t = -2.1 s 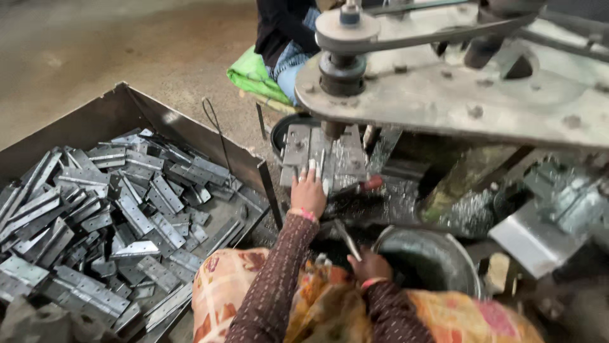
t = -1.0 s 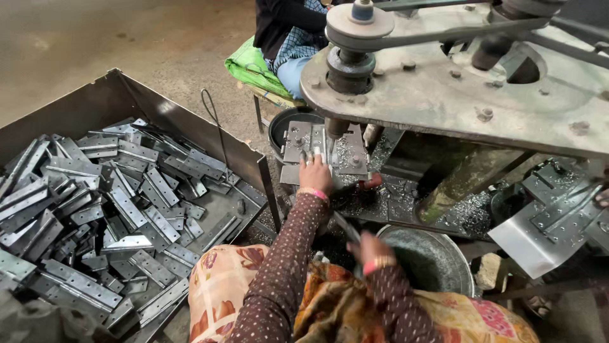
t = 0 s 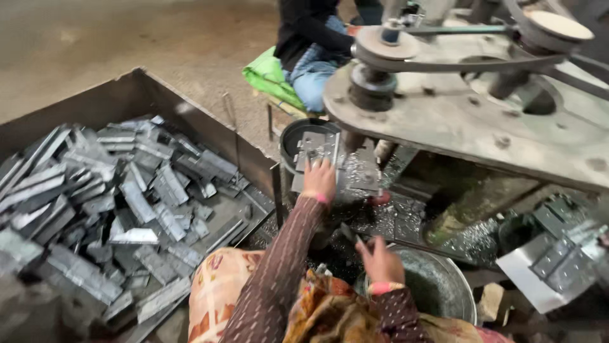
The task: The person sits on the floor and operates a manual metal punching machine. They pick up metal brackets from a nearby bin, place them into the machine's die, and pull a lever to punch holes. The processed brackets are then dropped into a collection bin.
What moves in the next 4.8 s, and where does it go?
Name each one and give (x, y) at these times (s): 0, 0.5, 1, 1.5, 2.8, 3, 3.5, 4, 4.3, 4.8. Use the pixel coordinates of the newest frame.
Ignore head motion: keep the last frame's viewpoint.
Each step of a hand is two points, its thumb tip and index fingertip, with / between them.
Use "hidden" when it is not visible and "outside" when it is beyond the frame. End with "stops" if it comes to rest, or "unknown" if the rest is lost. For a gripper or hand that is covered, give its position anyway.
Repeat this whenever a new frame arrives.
metal machine lever: (356, 239) (371, 229) (378, 235) (369, 237) (363, 237) (359, 244) (358, 248) (361, 239) (360, 252) (359, 246)
steel hinge bracket: (331, 152) (240, 187) (146, 193) (163, 213) stops
steel hinge bracket: hidden hidden hidden (248, 172) (338, 166) (338, 161) (336, 165) (337, 167) (340, 169) (340, 152)
left hand: (337, 177)/(339, 164) (270, 201)/(266, 186) (171, 215)/(167, 218) (245, 180)/(236, 164) (341, 187)/(334, 186) (339, 187)/(333, 185) (338, 187)/(335, 187) (335, 194)/(331, 195) (336, 194)/(334, 191) (340, 187)/(338, 185)
right hand: (359, 244)/(373, 246) (380, 231)/(388, 234) (384, 233)/(395, 238) (378, 238)/(387, 244) (362, 257)/(379, 259) (361, 262)/(375, 264) (360, 263)/(374, 267) (360, 257)/(373, 256) (358, 270)/(370, 264) (360, 269)/(368, 272)

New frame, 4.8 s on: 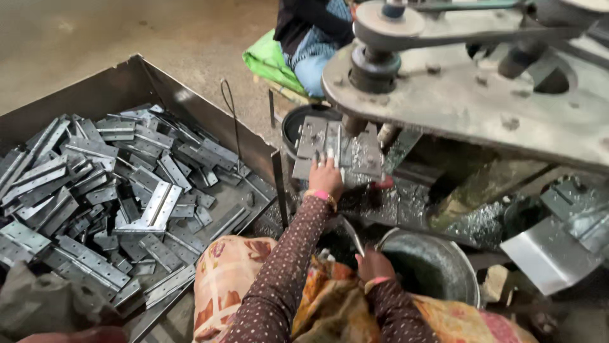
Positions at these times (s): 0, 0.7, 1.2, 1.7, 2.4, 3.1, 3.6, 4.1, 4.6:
steel hinge bracket: (336, 146) (332, 140) (350, 194) (334, 162) (340, 166) (339, 161) (335, 153) (336, 149) (336, 141)
left hand: (336, 181)/(334, 179) (332, 166)/(329, 166) (337, 201)/(338, 192) (330, 183)/(331, 172) (342, 190)/(336, 184) (335, 186)/(333, 186) (333, 181)/(332, 180) (341, 176)/(335, 177) (336, 171)/(334, 169)
right hand: (355, 262)/(363, 264) (360, 250)/(373, 250) (363, 240)/(370, 241) (364, 239)/(371, 237) (357, 253)/(369, 253) (354, 253)/(366, 251) (354, 255)/(364, 259) (352, 258)/(361, 259) (354, 257)/(367, 255)

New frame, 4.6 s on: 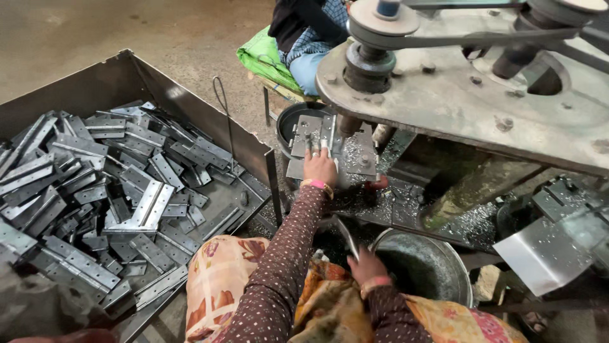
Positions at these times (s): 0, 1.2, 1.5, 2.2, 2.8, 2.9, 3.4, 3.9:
metal machine lever: (348, 239) (374, 220) (374, 225) (360, 233) (359, 235) (357, 235) (357, 231) (355, 245)
steel hinge bracket: (152, 253) (152, 253) (151, 242) (316, 167) (318, 172) (331, 176) (335, 162) (332, 161)
left hand: (330, 166)/(328, 164) (159, 239)/(158, 244) (177, 233)/(166, 241) (322, 181)/(316, 164) (318, 199)/(308, 187) (345, 200)/(328, 176) (335, 178)/(333, 174) (334, 186)/(332, 181)
right hand: (349, 252)/(362, 250) (376, 231)/(388, 226) (374, 234)/(385, 228) (359, 243)/(370, 236) (357, 244)/(368, 236) (356, 247)/(368, 240) (359, 251)/(371, 245) (355, 261)/(364, 264)

